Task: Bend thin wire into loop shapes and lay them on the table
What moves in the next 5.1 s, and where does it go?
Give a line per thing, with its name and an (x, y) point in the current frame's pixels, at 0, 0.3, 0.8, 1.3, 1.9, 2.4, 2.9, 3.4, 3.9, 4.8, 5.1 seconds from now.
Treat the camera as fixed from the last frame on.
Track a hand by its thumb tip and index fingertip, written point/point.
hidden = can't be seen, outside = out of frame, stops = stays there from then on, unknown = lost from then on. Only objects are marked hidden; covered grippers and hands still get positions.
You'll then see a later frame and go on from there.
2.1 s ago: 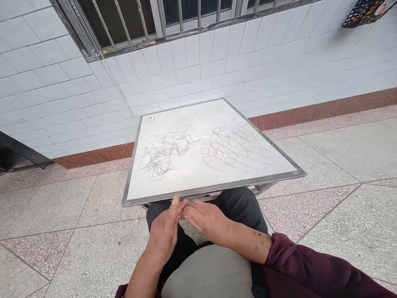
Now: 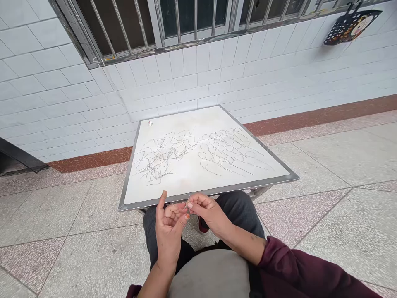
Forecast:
thin metal wire: (184, 207) (184, 209) (184, 210) (185, 208) (185, 212) (186, 214) (190, 216) (177, 214) (175, 217) (170, 218) (178, 217)
left hand: (185, 212)/(164, 192) (180, 211)/(163, 196) (179, 212)/(168, 197) (181, 211)/(171, 195) (183, 216)/(172, 196) (187, 217)/(178, 198) (189, 217)/(181, 199) (173, 211)/(160, 198) (174, 213)/(167, 201) (156, 210)/(148, 200) (168, 213)/(155, 196)
right hand: (189, 205)/(189, 206) (187, 208)/(187, 211) (187, 205)/(187, 209) (188, 204)/(189, 208) (188, 208)/(182, 208) (189, 205)/(182, 208) (189, 206)/(182, 206) (182, 218)/(179, 217) (188, 226)/(178, 223) (191, 225)/(188, 229) (186, 217)/(183, 211)

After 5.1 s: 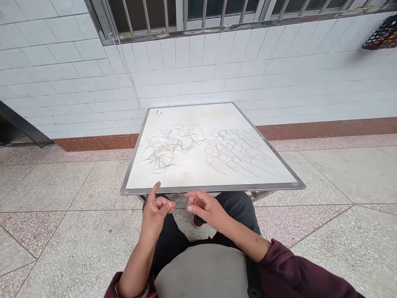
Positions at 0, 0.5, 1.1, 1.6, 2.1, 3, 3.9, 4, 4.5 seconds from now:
thin metal wire: (181, 207) (183, 203) (192, 206) (190, 208) (193, 210) (195, 220) (192, 220) (193, 221) (196, 228)
left hand: (171, 201)/(159, 183) (185, 204)/(172, 184) (193, 207)/(181, 187) (190, 207)/(178, 189) (191, 207)/(181, 190) (194, 209)/(187, 194) (195, 214)/(183, 193) (196, 214)/(184, 193) (197, 215)/(188, 197)
right hand: (189, 208)/(186, 201) (186, 204)/(182, 199) (189, 198)/(187, 202) (189, 204)/(188, 205) (190, 202)/(190, 205) (193, 204)/(192, 205) (194, 208)/(193, 207) (195, 208)/(193, 208) (194, 214)/(193, 213)

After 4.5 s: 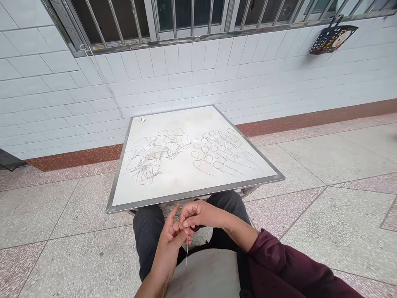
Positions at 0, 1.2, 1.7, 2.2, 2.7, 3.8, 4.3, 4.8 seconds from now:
thin metal wire: (187, 240) (183, 230) (175, 215) (187, 192) (196, 188) (195, 198) (198, 198) (202, 187)
left hand: (187, 226)/(178, 206) (178, 222)/(167, 203) (169, 213)/(157, 200) (187, 188)/(178, 181) (197, 180)/(190, 176) (199, 195)/(191, 183) (202, 194)/(194, 185) (204, 181)/(197, 176)
right hand: (183, 226)/(183, 224) (182, 209)/(177, 212) (180, 221)/(180, 217) (197, 195)/(194, 196) (205, 188)/(203, 190) (204, 200)/(199, 200) (208, 200)/(202, 200) (213, 186)/(210, 186)

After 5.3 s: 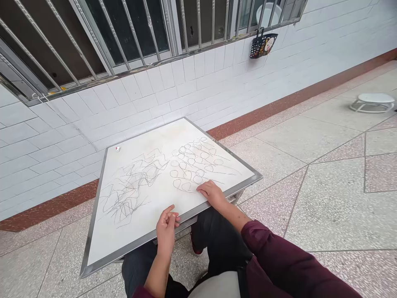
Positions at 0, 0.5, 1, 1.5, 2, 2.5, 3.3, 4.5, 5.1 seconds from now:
thin metal wire: hidden hidden hidden hidden hidden (129, 226) (141, 200) (136, 280) (146, 275)
left hand: (174, 212)/(173, 206) (144, 248)/(141, 242) (141, 264)/(141, 254) (143, 272)/(145, 260) (140, 277)/(144, 265) (134, 287)/(134, 273) (140, 281)/(142, 268) (119, 283)/(134, 272) (141, 287)/(142, 262)
right hand: (199, 189)/(197, 191) (203, 190)/(200, 189) (191, 252)/(187, 253) (174, 277)/(171, 279) (164, 289)/(161, 293) (140, 224)/(136, 226) (145, 196)/(144, 196) (154, 282)/(146, 297) (155, 264)/(143, 264)

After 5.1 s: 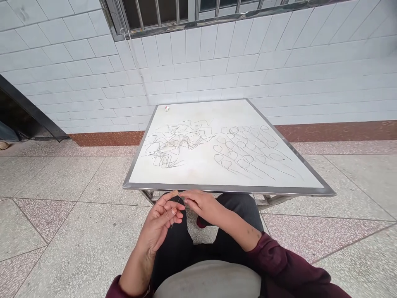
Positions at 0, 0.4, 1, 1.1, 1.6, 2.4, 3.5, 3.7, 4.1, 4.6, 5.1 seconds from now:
thin metal wire: (179, 204) (177, 200) (176, 200) (173, 196) (173, 201) (178, 206) (181, 210) (181, 203) (185, 214) (187, 208) (189, 203)
left hand: (176, 207)/(177, 193) (178, 208)/(168, 186) (178, 210)/(157, 187) (175, 210)/(152, 189) (176, 211)/(166, 195) (175, 208)/(178, 190) (172, 209)/(180, 188) (162, 207)/(170, 186) (174, 213)/(190, 193) (183, 209)/(192, 191) (185, 207)/(185, 191)
right hand: (187, 201)/(177, 196) (186, 196)/(178, 191) (184, 202)/(176, 195) (181, 206)/(174, 200) (180, 212)/(179, 219) (182, 207)/(181, 213) (197, 209)/(197, 217) (209, 204)/(206, 210) (185, 209)/(184, 206) (190, 208)/(189, 208) (195, 199)/(193, 205)

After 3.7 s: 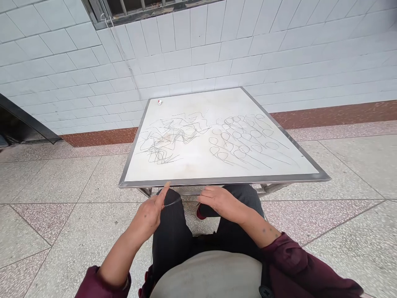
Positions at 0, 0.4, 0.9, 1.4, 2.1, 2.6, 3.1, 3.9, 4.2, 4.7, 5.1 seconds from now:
thin metal wire: (177, 199) (181, 211) (183, 204) (185, 200) (183, 194) (182, 202) (184, 214) (184, 204) (182, 200) (184, 202) (179, 196)
left hand: (158, 206)/(165, 184) (170, 210)/(185, 189) (179, 206)/(187, 188) (181, 204)/(179, 189) (181, 202)/(170, 185) (180, 199)/(171, 185) (181, 202)/(171, 187) (183, 204)/(174, 190) (181, 204)/(172, 190) (183, 205)/(173, 190) (177, 202)/(166, 189)
right hand: (206, 198)/(203, 205) (181, 206)/(180, 202) (186, 205)/(186, 204) (191, 195)/(189, 201) (189, 194)/(189, 200) (187, 197)/(186, 197) (188, 198)/(185, 196) (187, 196)/(186, 198) (188, 197)/(184, 195) stops

